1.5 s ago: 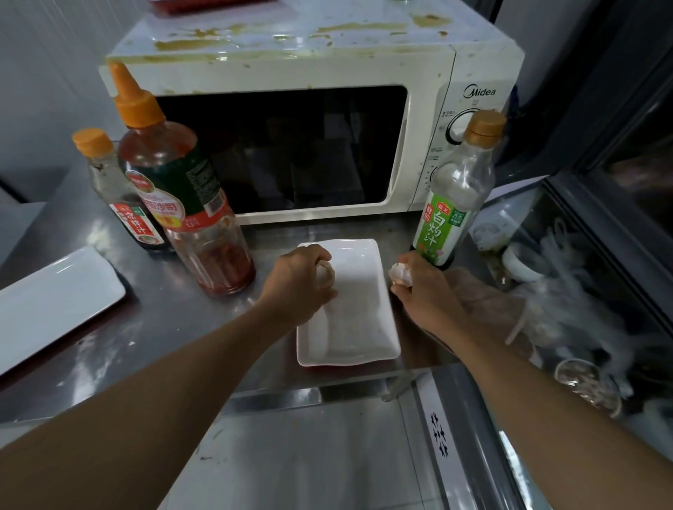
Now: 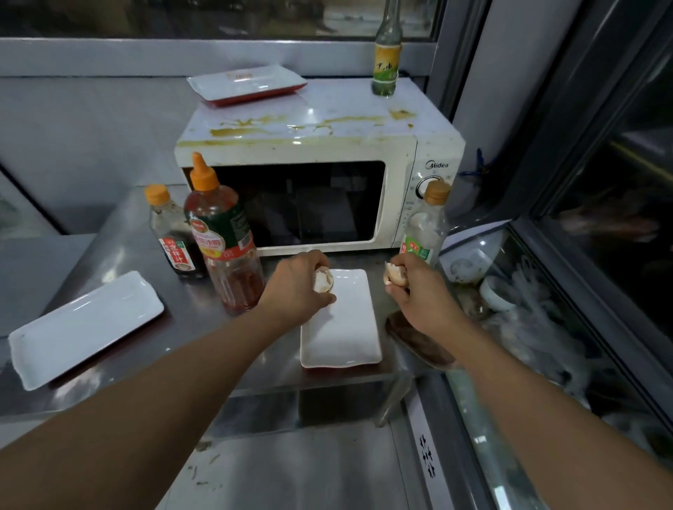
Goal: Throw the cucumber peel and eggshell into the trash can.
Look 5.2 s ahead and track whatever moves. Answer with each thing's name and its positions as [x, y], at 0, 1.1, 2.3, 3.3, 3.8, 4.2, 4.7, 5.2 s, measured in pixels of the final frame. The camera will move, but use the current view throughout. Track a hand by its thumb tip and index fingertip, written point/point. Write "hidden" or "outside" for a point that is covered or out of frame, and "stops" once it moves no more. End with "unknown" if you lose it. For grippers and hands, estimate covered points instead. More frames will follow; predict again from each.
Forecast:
eggshell half: [323, 280] outside hidden hidden hidden hidden hidden hidden
left hand: [335, 296]/[328, 265] outside unknown

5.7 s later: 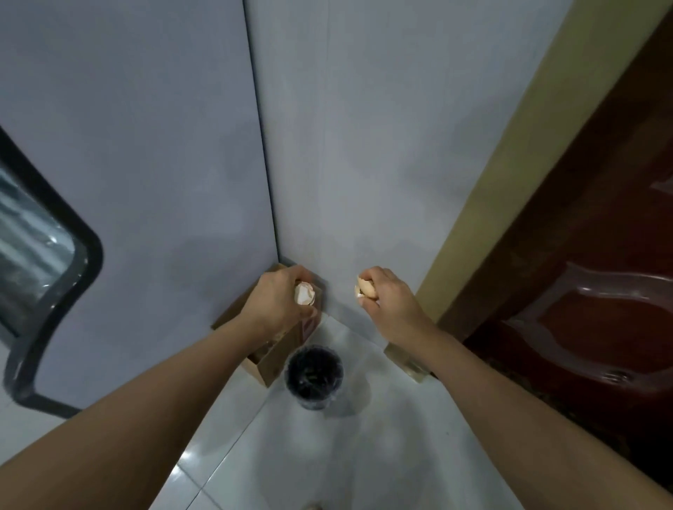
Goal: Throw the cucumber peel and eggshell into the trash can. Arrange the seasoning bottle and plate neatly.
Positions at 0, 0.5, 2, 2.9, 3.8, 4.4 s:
eggshell half: [304, 293] [301, 281] [304, 374] [317, 377] [317, 377] hidden
eggshell half: [365, 288] [339, 265] [318, 367] [330, 375] [330, 375] hidden
left hand: [315, 310]/[311, 283] [316, 289]/[301, 272] [310, 379]/[300, 368] [306, 359]/[294, 348] [221, 340]/[179, 325] outside
right hand: [363, 294]/[362, 278] [338, 272]/[332, 259] [319, 371]/[314, 364] [326, 361]/[313, 346] [281, 328]/[241, 313] outside

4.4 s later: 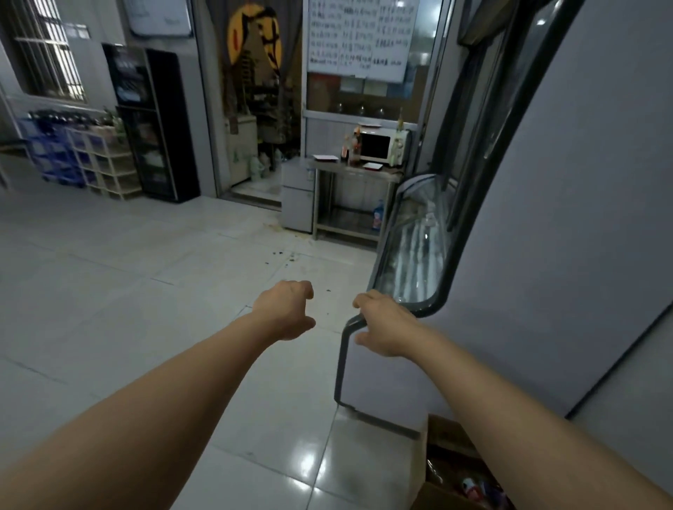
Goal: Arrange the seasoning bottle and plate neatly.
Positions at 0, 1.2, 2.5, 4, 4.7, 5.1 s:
left hand: [310, 313]/[306, 286] [265, 188]/[266, 179] [307, 144]/[309, 139] [344, 135]/[345, 132] [367, 140]/[369, 138] [375, 145]/[377, 143]
right hand: [349, 328]/[349, 295] [285, 192]/[291, 175] [319, 147]/[324, 139] [354, 135]/[360, 131] [378, 139]/[383, 137] [389, 147]/[395, 144]

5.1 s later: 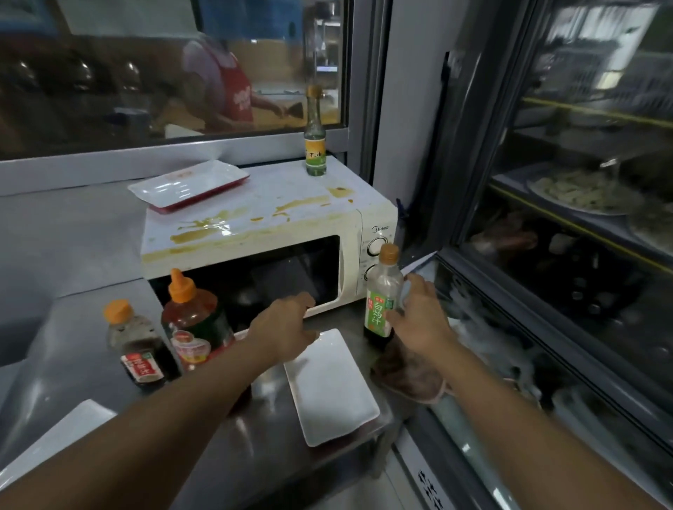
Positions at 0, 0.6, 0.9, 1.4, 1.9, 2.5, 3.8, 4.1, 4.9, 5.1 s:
tall green-label sauce bottle: [383, 298] [382, 294] [385, 289] [419, 239] [443, 170] [390, 107] [357, 96] [346, 88] outside outside
small yellow-label glass bottle: [314, 135] [314, 135] [314, 135] [314, 135] [314, 135] [315, 135] [284, 123] [237, 117] outside outside
left hand: [317, 330]/[312, 301] [326, 315]/[321, 291] [334, 309]/[328, 285] [360, 258]/[351, 230] [373, 196]/[361, 165] [325, 137]/[310, 119] [290, 82]/[284, 74] [237, 63]/[225, 58] outside unknown
right hand: [390, 312]/[405, 283] [376, 298]/[393, 281] [381, 289]/[397, 273] [409, 234]/[431, 216] [434, 151]/[455, 128] [383, 87]/[403, 71] [350, 77]/[370, 55] [333, 62]/[354, 34] outside outside

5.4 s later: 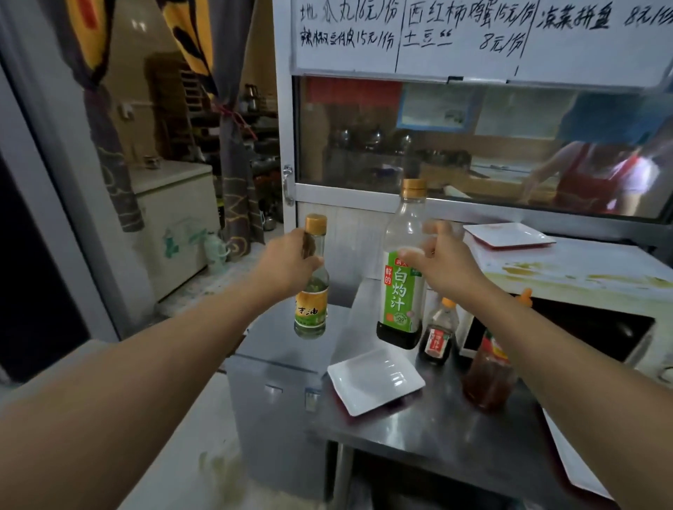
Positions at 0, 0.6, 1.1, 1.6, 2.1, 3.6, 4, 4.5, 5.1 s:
tall green-label sauce bottle: [405, 267] [398, 241] [408, 242] [415, 250] [426, 261] [446, 262] stops
small yellow-label glass bottle: [311, 280] [341, 244] [365, 240] [382, 247] [392, 256] [401, 257] [406, 259] [420, 264] [424, 265]
left hand: [320, 253]/[310, 245] [344, 228]/[338, 225] [369, 230]/[367, 227] [388, 242]/[387, 239] [397, 252]/[398, 249] [406, 253]/[406, 250] [411, 254]/[410, 252] [425, 261]/[424, 257] [431, 262]/[424, 260]
right hand: [399, 247]/[420, 223] [393, 232]/[409, 217] [408, 241]/[423, 230] [417, 255]/[431, 247] [428, 267]/[441, 258] [429, 285]/[446, 288] [428, 285]/[445, 288] [424, 297]/[441, 293] [423, 297]/[441, 293]

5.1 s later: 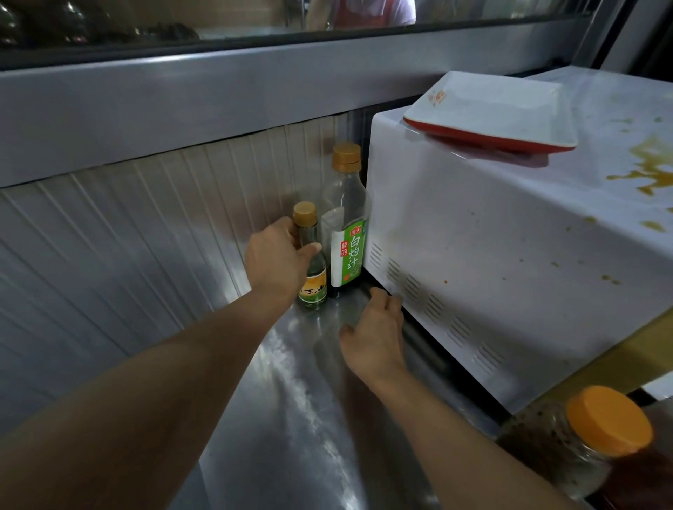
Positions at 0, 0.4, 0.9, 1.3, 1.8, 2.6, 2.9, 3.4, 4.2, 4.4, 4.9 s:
short dark sauce bottle with orange cap: [568, 444] [568, 444] [568, 444] [568, 444] [568, 444] [538, 459] [542, 456] [547, 452] [207, 450] [148, 397] [126, 346]
large ketchup squeeze bottle: outside outside outside outside outside outside outside outside [463, 347] [342, 297] [259, 257]
left hand: [319, 241]/[300, 243] [318, 252]/[302, 244] [304, 269]/[283, 238] [268, 324]/[254, 273] outside/[371, 401] [544, 490]/[488, 404] [547, 477]/[496, 408] [551, 475]/[486, 395] [243, 451]/[172, 380] [182, 406]/[130, 351] [156, 362]/[116, 323]
right hand: [347, 325]/[371, 291] [347, 327]/[370, 292] [340, 337]/[373, 293] [336, 382]/[374, 309] outside/[589, 447] outside outside outside [380, 415]/[485, 326] [280, 347]/[364, 282] [217, 292]/[281, 248]

